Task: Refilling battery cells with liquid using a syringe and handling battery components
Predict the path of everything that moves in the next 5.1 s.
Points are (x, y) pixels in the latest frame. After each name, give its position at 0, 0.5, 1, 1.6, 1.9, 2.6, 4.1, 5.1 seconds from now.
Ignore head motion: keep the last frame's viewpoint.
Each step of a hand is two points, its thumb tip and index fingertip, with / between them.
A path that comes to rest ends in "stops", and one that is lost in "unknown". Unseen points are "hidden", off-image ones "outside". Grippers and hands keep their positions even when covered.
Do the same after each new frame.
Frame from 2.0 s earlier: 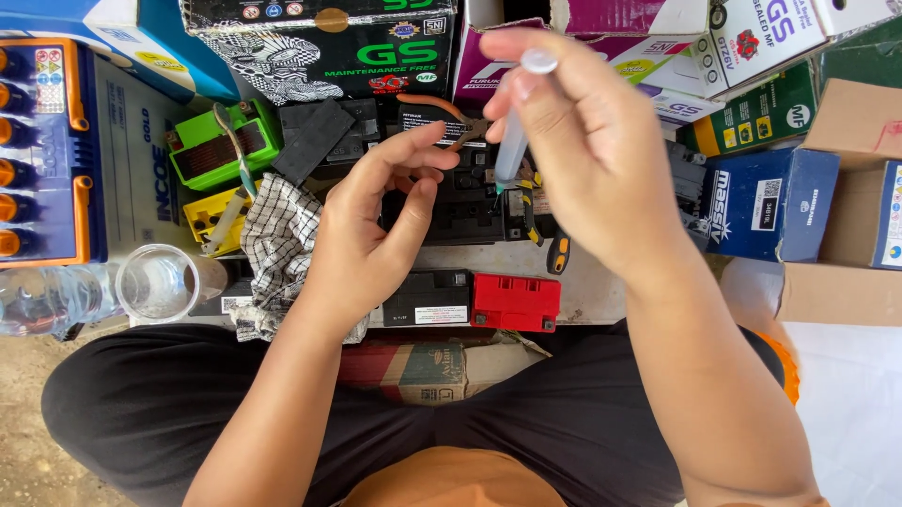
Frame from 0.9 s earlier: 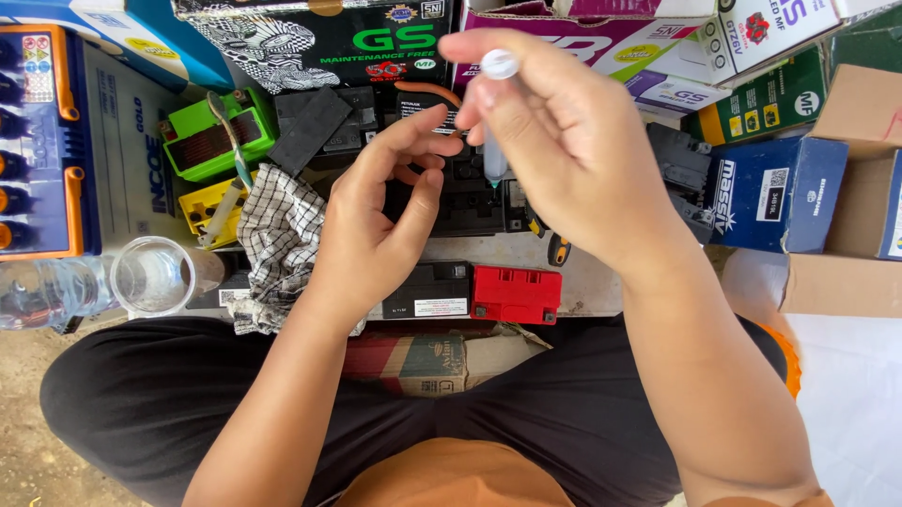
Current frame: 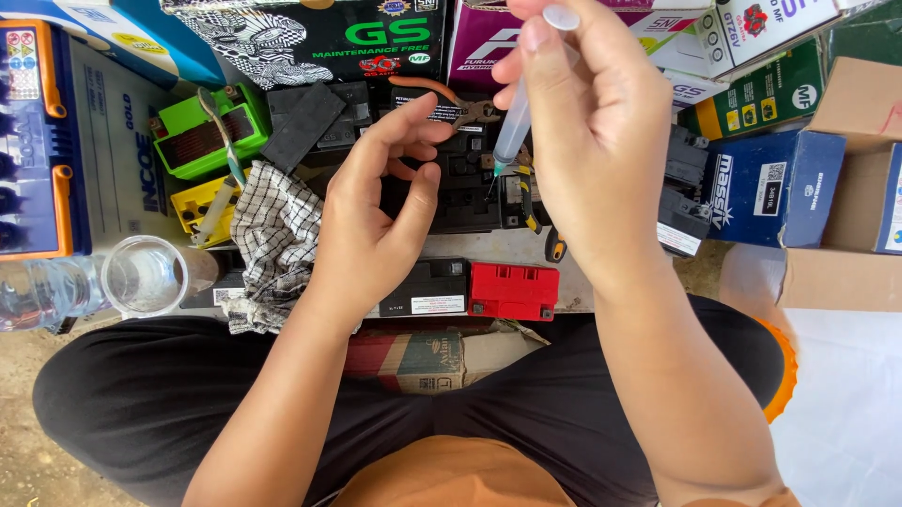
clear plastic syringe with green needle hub: (526, 101) (519, 128) (516, 116) (516, 118) (518, 115) (528, 117) (508, 114) (532, 101)
left hand: (432, 179)/(430, 104) (439, 176)/(438, 98) (499, 147)/(517, 105) (509, 146)/(512, 104) (511, 148)/(513, 97) (518, 153)/(539, 102) (507, 148)/(513, 103) (524, 149)/(535, 112)
right hand: (530, 37)/(514, 3) (525, 82)/(525, 62) (525, 72)/(509, 42) (523, 72)/(506, 52) (528, 64)/(514, 45) (536, 84)/(550, 23) (511, 64)/(509, 48) (546, 39)/(542, 14)

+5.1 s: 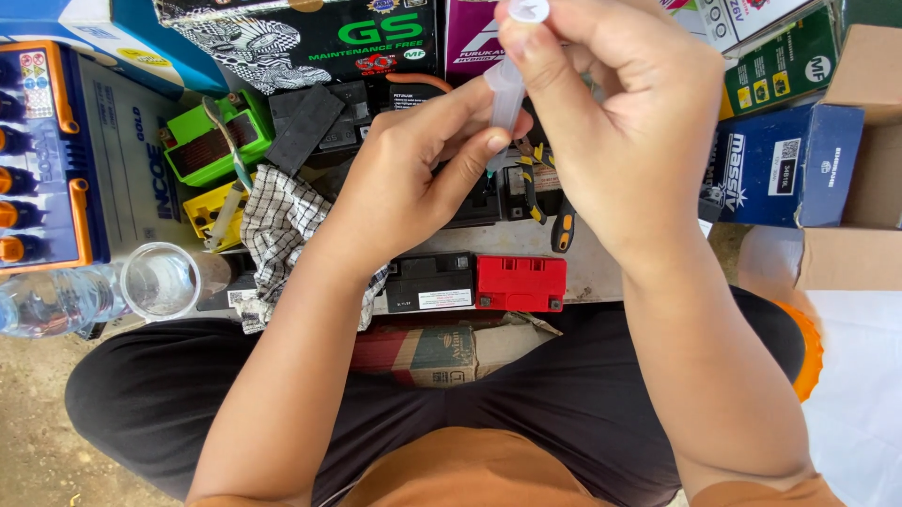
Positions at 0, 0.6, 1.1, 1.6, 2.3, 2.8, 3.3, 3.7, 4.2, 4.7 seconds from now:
clear plastic syringe with green needle hub: (507, 93) (521, 116) (522, 108) (525, 98) (722, 184) outside outside (874, 422) (858, 417) outside
left hand: (506, 142)/(515, 103) (507, 161)/(524, 131) (507, 161)/(524, 124) (503, 156)/(526, 120) (598, 227)/(602, 125) (832, 476)/(884, 487) (901, 453)/(901, 452) (847, 416)/(884, 437) (830, 412)/(873, 425) (854, 416)/(894, 412)
right hand: (513, 27)/(508, 1) (535, 70)/(541, 46) (541, 49)/(541, 24) (550, 33)/(547, 2) (638, 186)/(707, 134) (832, 392)/(886, 405) (804, 436)/(859, 409) (806, 414)/(832, 397) (792, 400)/(804, 394) (899, 410)/outside

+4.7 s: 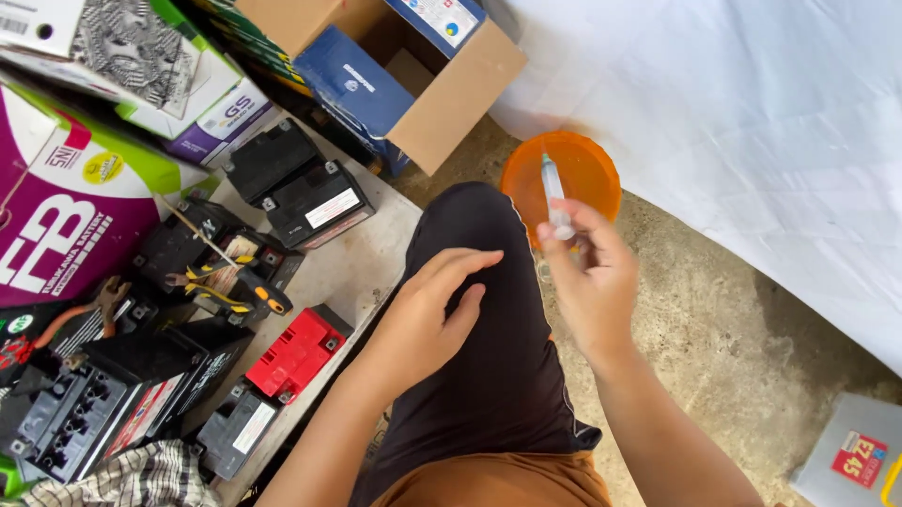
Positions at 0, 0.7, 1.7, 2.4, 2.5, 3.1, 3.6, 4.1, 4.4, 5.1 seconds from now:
clear plastic syringe with green needle hub: (555, 197) outside outside outside outside outside outside outside outside outside
left hand: (475, 290)/(499, 257) outside (98, 486)/outside (94, 490)/outside (93, 491)/outside (99, 486)/outside (103, 480)/outside (106, 480)/outside (107, 480)/outside (97, 490)/outside
right hand: (539, 231)/(555, 202) outside outside outside outside outside outside outside outside outside

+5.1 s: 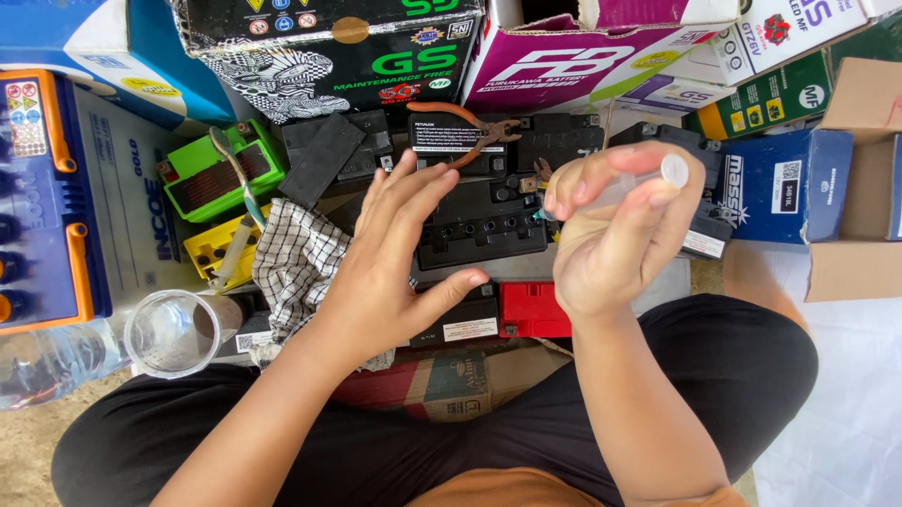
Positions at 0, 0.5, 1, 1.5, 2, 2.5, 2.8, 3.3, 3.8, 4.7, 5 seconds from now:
clear plastic syringe with green needle hub: (609, 193) (604, 195) (618, 183) (619, 185) (616, 183) (618, 182) (690, 186) (426, 355) (254, 383) (244, 372) (354, 330)
left hand: (485, 278)/(451, 177) (569, 228)/(602, 189) (588, 218)/(602, 203) (590, 220)/(604, 203) (586, 220)/(606, 201) (585, 221)/(608, 184) (606, 231)/(619, 138) (389, 385)/(429, 303) (218, 390)/(261, 352) (216, 380)/(254, 343) (313, 379)/(358, 322)
right hand: (665, 189)/(628, 162) (653, 197)/(608, 156) (653, 171)/(623, 132) (650, 165)/(636, 144) (648, 159)/(643, 140) (655, 154)/(664, 139) (755, 168)/(744, 132) (489, 400)/(488, 350) (314, 410)/(279, 367) (294, 437)/(281, 346) (409, 368)/(405, 309)

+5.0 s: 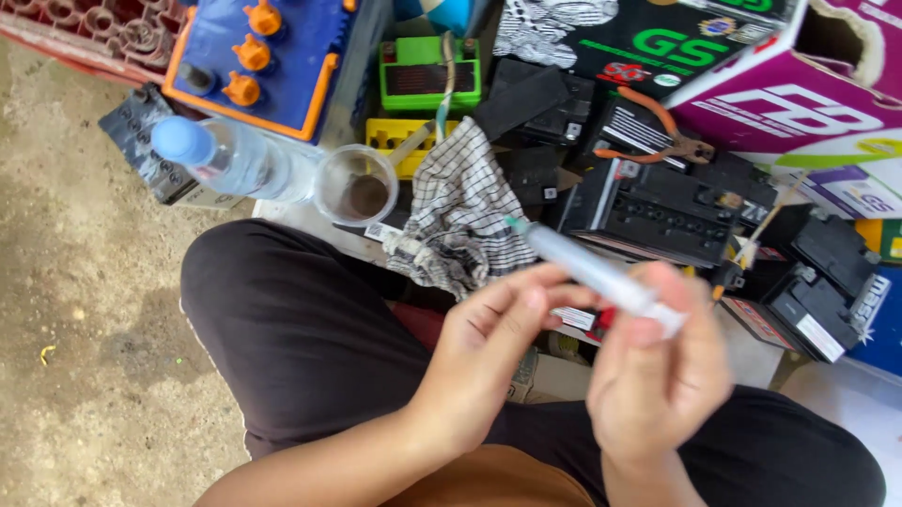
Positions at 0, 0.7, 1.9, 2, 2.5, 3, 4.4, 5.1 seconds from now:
clear plastic syringe with green needle hub: (595, 273) outside (854, 214) (854, 207) (824, 181) (830, 178) (870, 195) outside
left hand: (540, 296)/(574, 271) (651, 353)/(668, 337) (641, 286)/(651, 275) (642, 265)/(655, 248) (632, 263)/(638, 175) stops
right hand: (644, 328)/(663, 276) outside (898, 194)/(881, 147) outside/(882, 128) (875, 131)/(836, 93) (898, 139)/(841, 126) outside outside

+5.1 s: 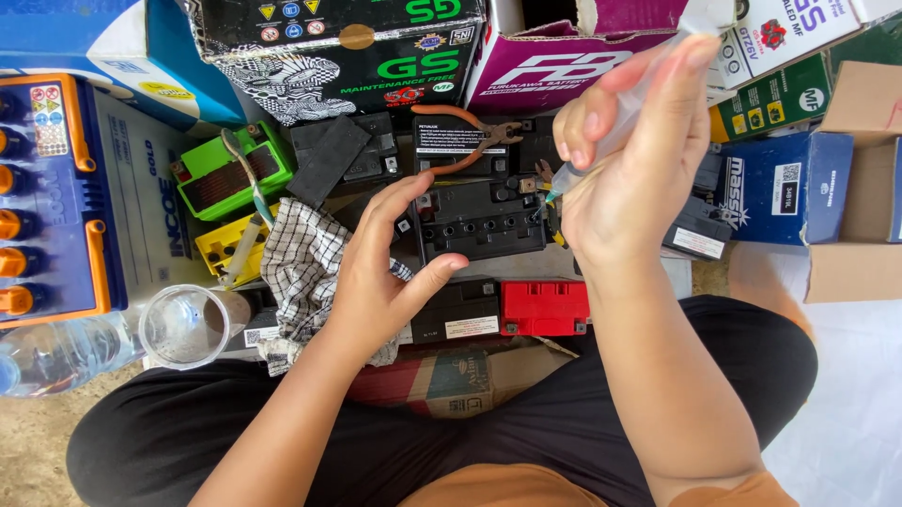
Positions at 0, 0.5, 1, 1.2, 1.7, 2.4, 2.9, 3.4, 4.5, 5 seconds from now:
clear plastic syringe with green needle hub: (620, 124) (653, 180) (64, 408) (147, 355) (520, 246) (696, 227) (695, 212) (697, 210) (682, 208) (678, 212)
left hand: (464, 263)/(423, 182) (433, 272)/(385, 213) (302, 166)/(151, 260) (201, 235)/(145, 261) (446, 301)/(411, 242) (438, 251)/(454, 228) (441, 237)/(447, 219) (517, 212)/(515, 208) (438, 262)/(435, 237) (431, 248)/(416, 212)
right hand: (712, 69)/(618, 90) (854, 167)/(771, 172) (90, 429)/(93, 347) (225, 310)/(203, 251) (693, 240)/(703, 178) (742, 210)/(763, 181) (749, 211)/(759, 192) (746, 204)/(756, 186) (736, 201)/(742, 181) (731, 205)/(735, 185)

